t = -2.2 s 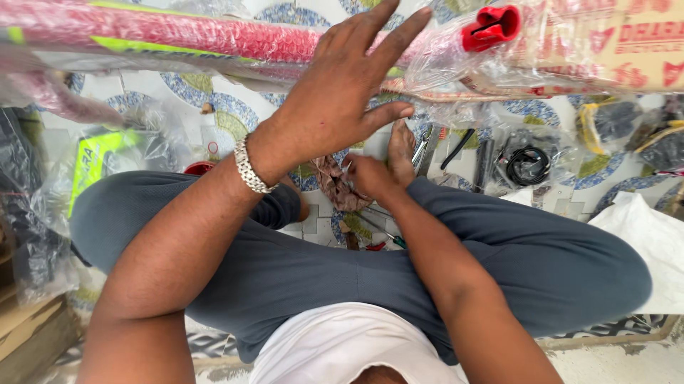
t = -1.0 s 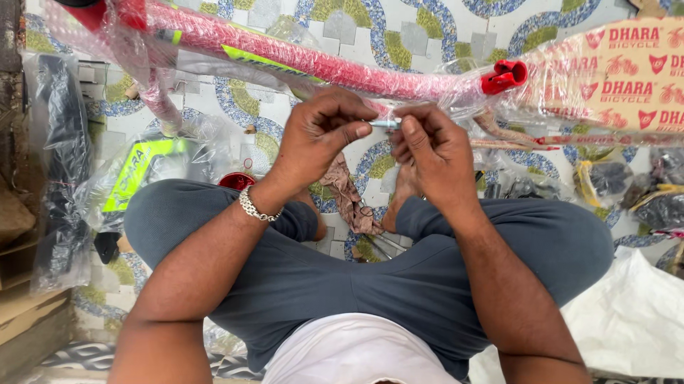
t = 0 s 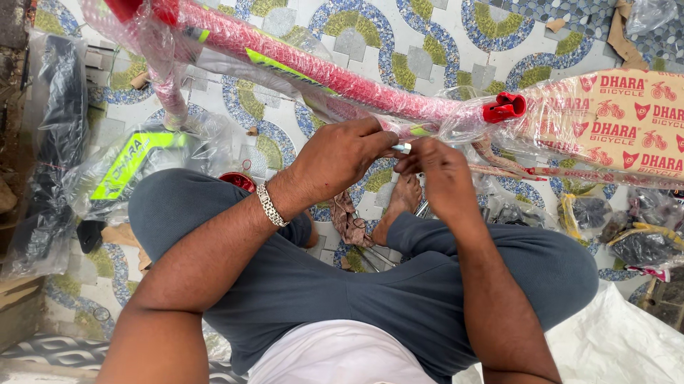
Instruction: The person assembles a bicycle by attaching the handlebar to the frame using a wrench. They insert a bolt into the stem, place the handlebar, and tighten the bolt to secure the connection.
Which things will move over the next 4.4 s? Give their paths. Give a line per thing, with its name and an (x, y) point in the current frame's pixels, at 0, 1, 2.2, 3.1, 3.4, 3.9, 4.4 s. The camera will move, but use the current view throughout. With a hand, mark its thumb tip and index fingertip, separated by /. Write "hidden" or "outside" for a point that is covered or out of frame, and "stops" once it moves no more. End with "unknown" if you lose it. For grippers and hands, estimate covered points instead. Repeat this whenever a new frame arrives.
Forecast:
silver bolt: (400, 147) (398, 149) (389, 156) (495, 51) (511, 62) stops
small silver nut: (407, 147) (405, 150) (391, 156) hidden hidden hidden hidden
left hand: (383, 153)/(394, 137) (379, 154)/(399, 136) (402, 177)/(393, 145) (496, 30)/(492, 32) (512, 41)/(511, 41) (509, 52)/(517, 39) (515, 56)/(526, 44)
right hand: (424, 143)/(409, 145) (410, 147)/(398, 149) (402, 156)/(392, 147) (431, 160)/(424, 154) (423, 161)/(417, 157) (425, 161)/(417, 156) (420, 161)/(412, 157)

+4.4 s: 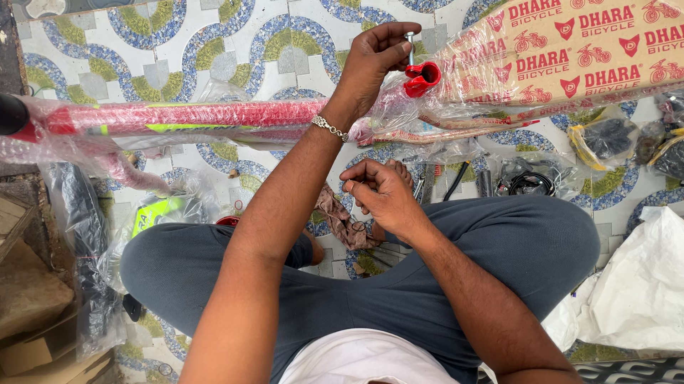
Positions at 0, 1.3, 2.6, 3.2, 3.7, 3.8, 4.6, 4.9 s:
silver bolt: (410, 49) (411, 66) (415, 69) (422, 67) (425, 70) stops
left hand: (409, 46)/(416, 30) (406, 52)/(412, 45) (401, 80)/(415, 46) (415, 84)/(419, 46) (420, 86)/(421, 46) (420, 84)/(422, 46) stops
right hand: (349, 184)/(342, 181) (347, 185)/(341, 182) (404, 124)/(407, 119) (422, 86)/(426, 83) (421, 90)/(432, 82) (421, 89)/(432, 83) (444, 94)/(440, 94) (424, 133)/(428, 113)

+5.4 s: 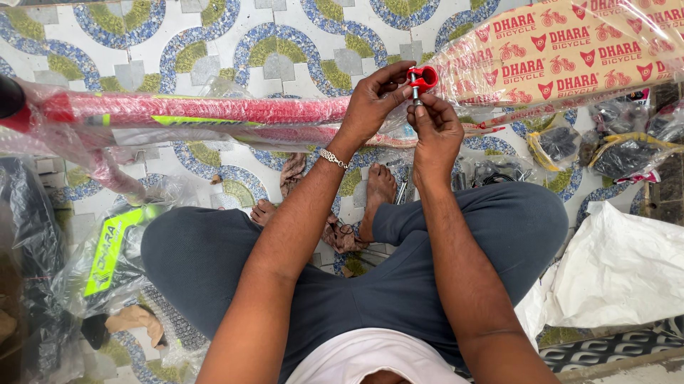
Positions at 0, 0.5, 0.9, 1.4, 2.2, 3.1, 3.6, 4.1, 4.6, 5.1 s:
left hand: (410, 91)/(411, 63) (413, 94)/(414, 65) (410, 93)/(412, 65) (410, 93)/(411, 66) (404, 98)/(411, 67) (390, 108)/(410, 68) (387, 110)/(407, 69) (386, 110)/(407, 70) (386, 111)/(407, 70) (393, 109)/(408, 72)
right hand: (420, 107)/(424, 99) (420, 104)/(423, 96) (417, 106)/(418, 97) (413, 103)/(416, 100) (411, 140)/(416, 113) (409, 140)/(431, 102) (405, 139)/(424, 99) (403, 138)/(429, 98) (405, 138)/(428, 103) (403, 100)/(417, 105)

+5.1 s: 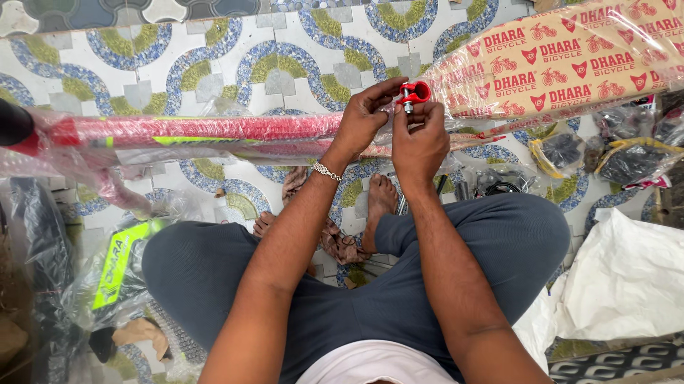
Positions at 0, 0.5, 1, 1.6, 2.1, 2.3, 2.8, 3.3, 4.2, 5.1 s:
left hand: (390, 117)/(403, 80) (387, 117)/(403, 79) (385, 119)/(402, 79) (383, 120)/(401, 80) (384, 121)/(400, 82) (388, 120)/(401, 82) (385, 121)/(400, 84) (382, 122)/(398, 84) (380, 122)/(395, 86) (392, 106)/(388, 95)
right hand: (399, 108)/(413, 112) (399, 114)/(415, 112) (393, 129)/(410, 119) (411, 105)/(395, 124) (410, 107)/(393, 124) (416, 104)/(398, 122) (418, 108)/(394, 122) (413, 109)/(393, 117) (411, 113)/(393, 118) (503, 192)/(499, 194)

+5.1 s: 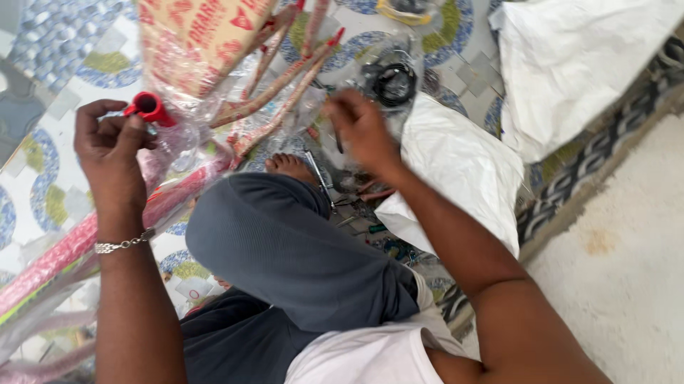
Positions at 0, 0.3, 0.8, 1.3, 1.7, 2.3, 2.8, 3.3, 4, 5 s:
silver bolt: (133, 115) (148, 125) stops
black seat post tube: hidden (366, 118) (351, 115) (140, 320) (79, 334) (148, 262) (169, 253) (156, 284) (167, 266) (180, 285)
clear plastic sleeve: hidden (366, 118) (351, 115) (140, 319) (79, 333) (149, 262) (169, 253) (156, 284) (159, 262) (170, 280)
left hand: (136, 123)/(123, 115) (127, 142)/(90, 117) (154, 228)/(115, 191) outside outside (53, 303)/(66, 303) (72, 281)/(83, 277) (34, 340)/(59, 321) (22, 301)/(58, 294) (62, 299)/(72, 294)
right hand: (328, 121)/(331, 122) (371, 142)/(382, 129) (349, 141)/(338, 129) (176, 365)/(163, 300) (134, 361)/(154, 320) (164, 289)/(184, 303) (174, 275)/(207, 289) (168, 295)/(166, 310) (176, 264)/(195, 310) (186, 289)/(223, 300)

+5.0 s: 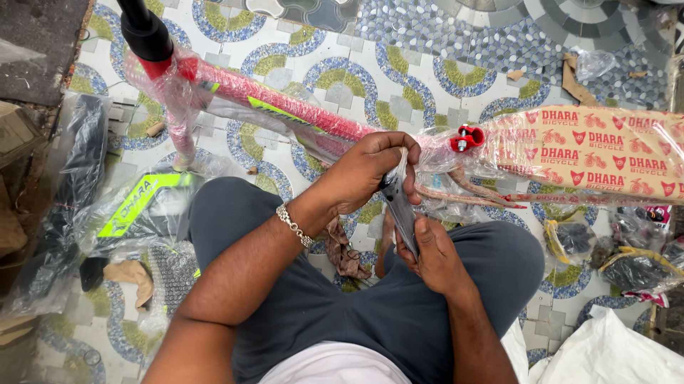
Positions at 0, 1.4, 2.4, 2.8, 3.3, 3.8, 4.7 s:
black seat post tube: (400, 208) (330, 108) (556, 182) (552, 134) (527, 135) (508, 131) hidden
clear plastic sleeve: (400, 201) (383, 252) hidden hidden hidden hidden hidden
left hand: (400, 153)/(414, 159) (295, 66)/(306, 84) (436, 207)/(446, 177) (456, 175)/(461, 132) (472, 165)/(481, 135) (477, 156)/(484, 131) (469, 148)/(462, 143)
right hand: (424, 218)/(401, 242) (385, 239)/(385, 239) (601, 175)/(613, 160) (561, 124)/(586, 115) (532, 130)/(546, 118) (502, 133)/(515, 121) (618, 234)/(605, 221)

